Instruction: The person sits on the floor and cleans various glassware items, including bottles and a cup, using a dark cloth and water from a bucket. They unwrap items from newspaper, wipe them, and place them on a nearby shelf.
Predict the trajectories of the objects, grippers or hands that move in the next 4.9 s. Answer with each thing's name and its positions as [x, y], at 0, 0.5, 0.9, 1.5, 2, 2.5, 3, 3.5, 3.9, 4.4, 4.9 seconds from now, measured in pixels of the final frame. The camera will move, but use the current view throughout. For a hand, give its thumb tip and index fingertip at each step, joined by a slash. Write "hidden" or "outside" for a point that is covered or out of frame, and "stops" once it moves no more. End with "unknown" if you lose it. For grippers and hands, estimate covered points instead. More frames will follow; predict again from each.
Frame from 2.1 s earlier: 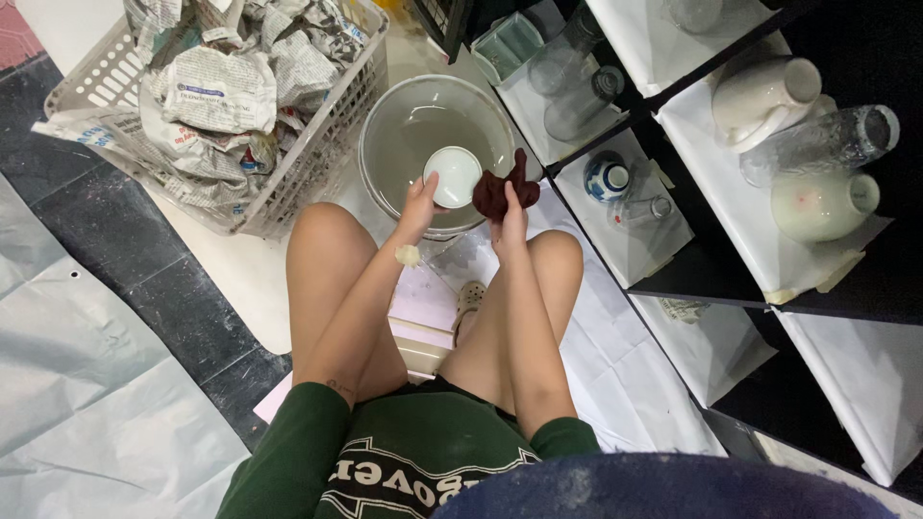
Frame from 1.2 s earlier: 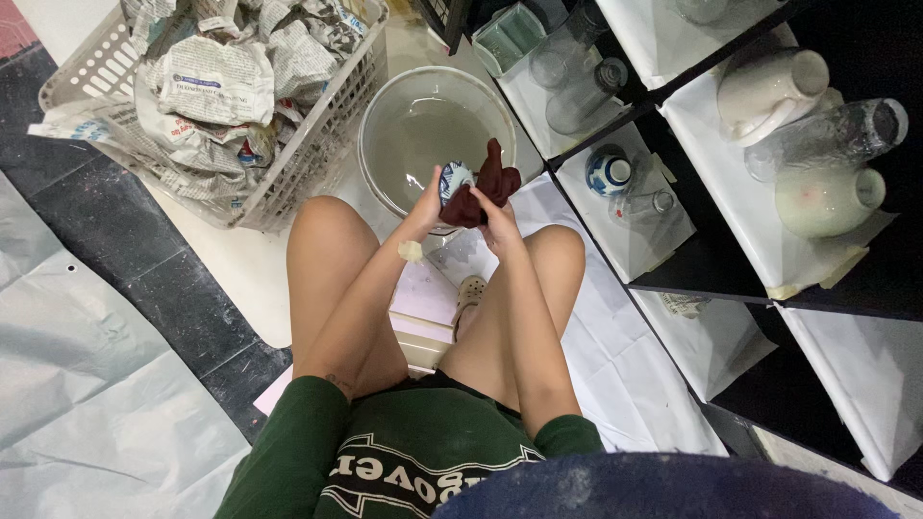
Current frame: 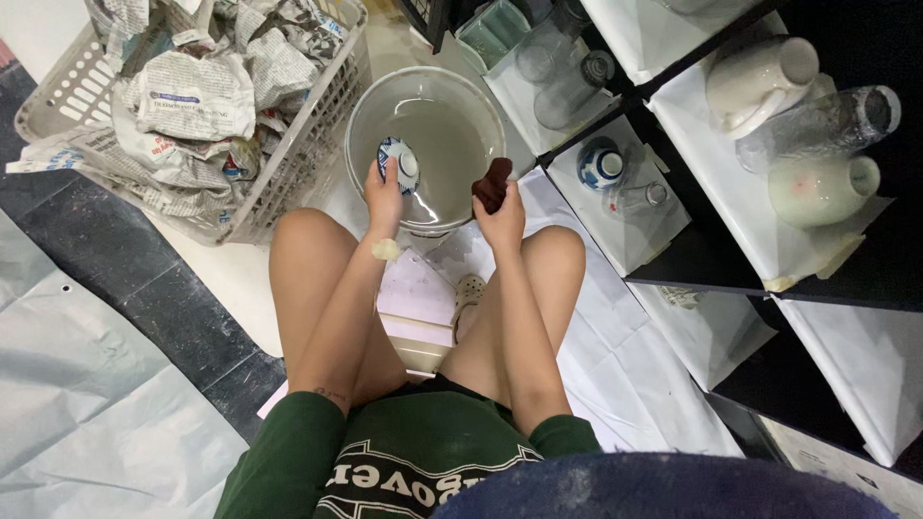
small blue-and-white porcelain bowl: [398, 164] [418, 172] [418, 168] [522, 207] [684, 290] [666, 245] [663, 245] [652, 265] stops
dark brown cloth: [492, 185] [460, 205] [460, 212] [472, 211] [484, 210] [500, 236] [497, 233] [474, 246] stops
crumpled newspaper sheet with blue logo: [190, 98] [190, 98] [190, 98] [190, 98] [190, 98] [190, 98] [190, 98] [190, 98] [233, 170] [248, 143] [297, 123]
left hand: [391, 160]/[396, 161] [413, 166]/[416, 166] [415, 164]/[419, 164] [509, 236]/[527, 220] [532, 239]/[544, 219] [509, 230]/[519, 211] [508, 222]/[510, 195] [293, 152]/[235, 125] [306, 221]/[253, 196] [342, 201]/[336, 189] [231, 204]/[208, 182]
right hand: [476, 198]/[504, 180] [460, 217]/[461, 211] [470, 239]/[472, 232] [541, 211]/[524, 205] [683, 311]/[696, 297] [663, 262]/[679, 240] [633, 251]/[663, 227] [650, 199]/[664, 189] [418, 182]/[415, 166] [272, 214]/[269, 187] [319, 221]/[313, 194]

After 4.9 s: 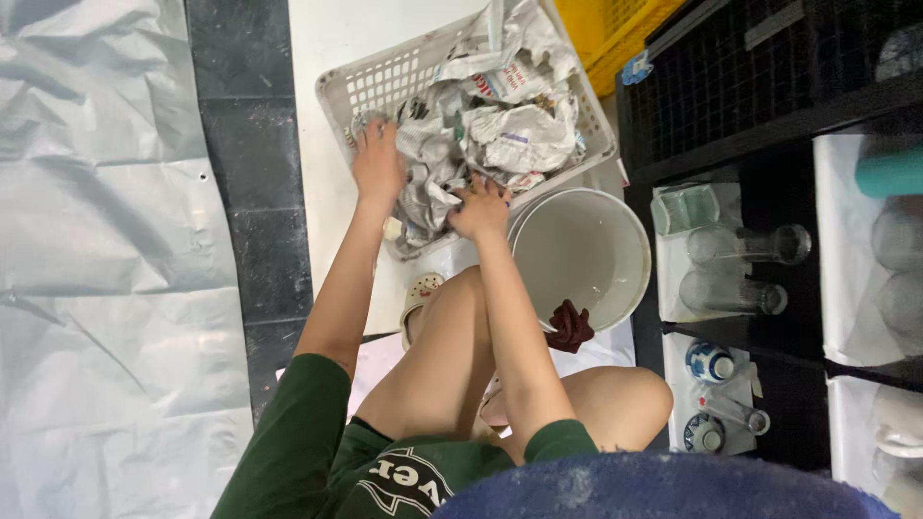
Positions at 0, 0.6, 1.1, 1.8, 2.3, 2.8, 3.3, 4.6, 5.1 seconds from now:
newspaper wrapper: [369, 131] [369, 131] [369, 131] [364, 129] [364, 127] [376, 122] [512, 178] [620, 307] [615, 312]
crumpled newspaper sheet with blue logo: [516, 140] [510, 145] [510, 144] [512, 145] [510, 142] [549, 96] stops
left hand: [395, 158]/[393, 130] [409, 186]/[388, 146] [395, 196]/[387, 170] [410, 184]/[386, 150] [416, 169]/[373, 141] [394, 136]/[351, 120] [473, 162]/[468, 143] [570, 267]/[575, 235] [561, 264]/[571, 257]
right hand: [451, 214]/[457, 189] [457, 201]/[455, 190] [458, 201]/[455, 191] [459, 202]/[455, 192] [457, 201]/[453, 191] [472, 180]/[468, 168] [537, 202]/[560, 173] [601, 323]/[621, 293] [595, 320]/[623, 305]

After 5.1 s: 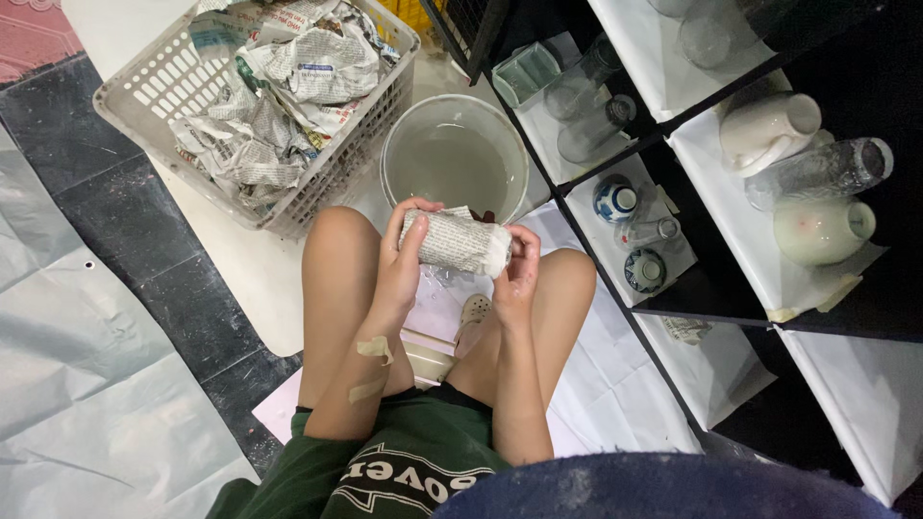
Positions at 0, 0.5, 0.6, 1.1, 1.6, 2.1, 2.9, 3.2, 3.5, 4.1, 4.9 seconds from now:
clear drinking glass: hidden [532, 245] [523, 243] [509, 240] [509, 251] [516, 246] [516, 233] [511, 231] [484, 227] [456, 207] [458, 189]
newspaper wrapper: [456, 242] [484, 248] [476, 247] [455, 239] [454, 247] [447, 237] [228, 148] [227, 137] [217, 137] stops
left hand: [422, 220]/[431, 209] [442, 232]/[460, 227] [446, 233]/[457, 224] [422, 225]/[430, 212] [424, 237]/[428, 216] [407, 220]/[416, 205] [281, 200]/[263, 187] [278, 177]/[248, 144] [454, 230]/[451, 173] [461, 194]/[434, 164] [425, 141]/[441, 142]
right hand: [488, 254]/[510, 228] [533, 264]/[521, 222] [524, 264]/[506, 221] [492, 254]/[516, 223] [484, 272]/[501, 224] [524, 270]/[531, 223] [564, 244]/[535, 223] [552, 240]/[524, 224] [523, 232]/[496, 226] [449, 226]/[466, 203] [451, 224]/[466, 205]

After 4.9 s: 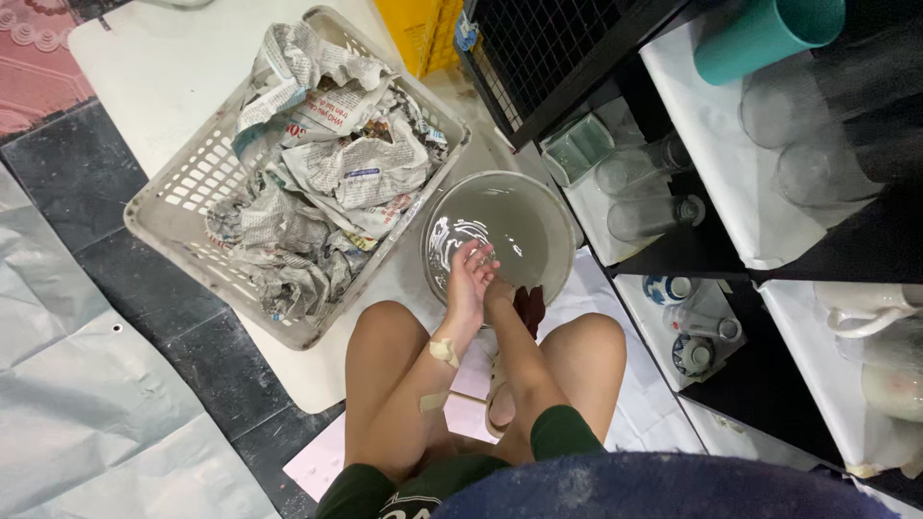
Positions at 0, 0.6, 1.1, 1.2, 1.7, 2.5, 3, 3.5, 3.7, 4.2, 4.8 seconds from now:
dark brown cloth: [529, 308] [529, 308] [529, 308] [496, 332] [515, 328] [529, 319] [510, 315] [512, 313] [506, 316] [514, 317] [480, 315]
clear drinking glass: [490, 285] [491, 267] [480, 296] [468, 291] [455, 298] [475, 306] [474, 310] [475, 318] [474, 325] [480, 325] [466, 325]
left hand: [462, 248]/[478, 243] [478, 275]/[465, 259] [495, 308]/[476, 280] [487, 303]/[468, 278] [466, 314]/[449, 282] [479, 327]/[470, 294] [475, 327]/[469, 292] [478, 335]/[476, 300] [475, 340]/[479, 307] [487, 342]/[481, 310] [480, 332]/[464, 302]
right hand: [477, 303]/[493, 282] [473, 287]/[503, 258] [478, 324]/[505, 290] [487, 351]/[498, 303] [526, 328]/[531, 309] [545, 321]/[541, 304] [518, 318]/[521, 302] [506, 325]/[525, 297] [500, 328]/[525, 301] [498, 327]/[528, 309] [484, 332]/[484, 325]

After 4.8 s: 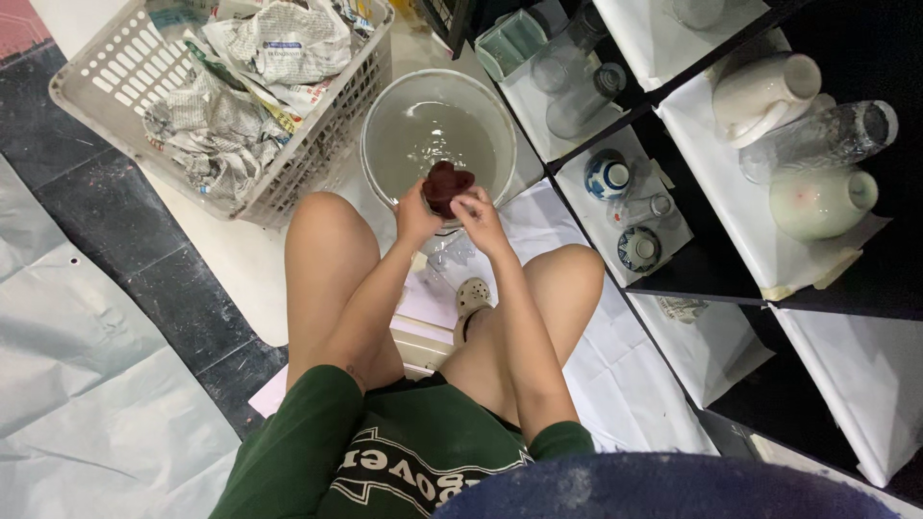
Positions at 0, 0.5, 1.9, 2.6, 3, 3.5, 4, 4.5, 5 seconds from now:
dark brown cloth: [446, 186] [451, 199] [456, 213] [462, 198] [466, 202] [465, 211] [467, 209] [465, 207] [462, 202]
left hand: [450, 213]/[431, 182] [449, 215]/[440, 188] [441, 213]/[439, 195] [452, 220]/[445, 184] [457, 220]/[447, 192] [454, 225]/[446, 199] [457, 226]/[449, 197] [455, 221]/[450, 196] [453, 221]/[442, 190]
right hand: [453, 207]/[453, 202] [439, 216]/[462, 189] [454, 231]/[463, 194] [454, 201]/[470, 177] [466, 215]/[474, 191] [477, 208]/[469, 197] [466, 211]/[476, 192] [464, 212]/[474, 193] [455, 221]/[477, 179]

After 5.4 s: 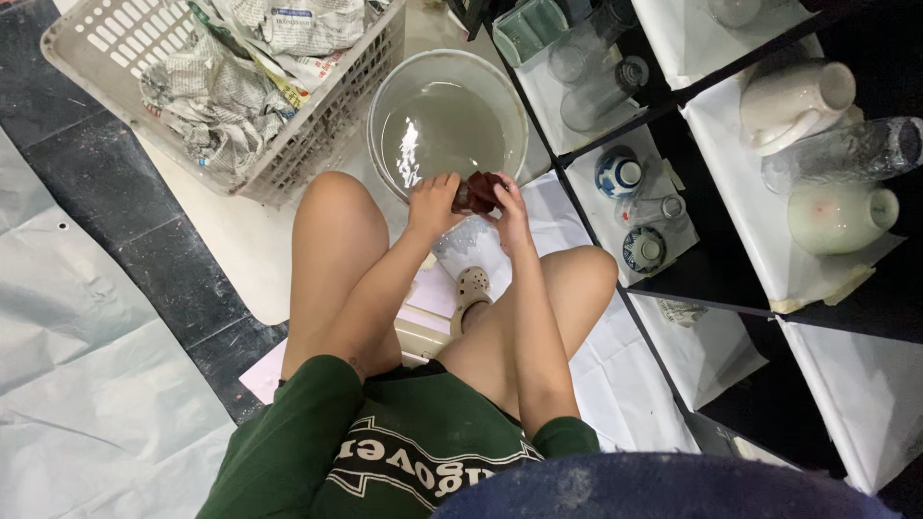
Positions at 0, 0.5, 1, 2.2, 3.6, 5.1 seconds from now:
dark brown cloth: [480, 192] [479, 200] [479, 193] [442, 167] [439, 165] [471, 168]
clear drinking glass: [461, 196] [459, 202] [459, 199] [437, 176] [436, 171] [455, 168]
left hand: [461, 215]/[454, 183] [458, 216]/[454, 189] [470, 217]/[458, 184] [459, 182]/[442, 161] [451, 180]/[433, 157] [468, 183]/[436, 150]
right hand: [499, 191]/[498, 178] [475, 204]/[481, 188] [477, 187]/[481, 180] [447, 166]/[445, 155] [454, 179]/[436, 159] [492, 155]/[487, 160]

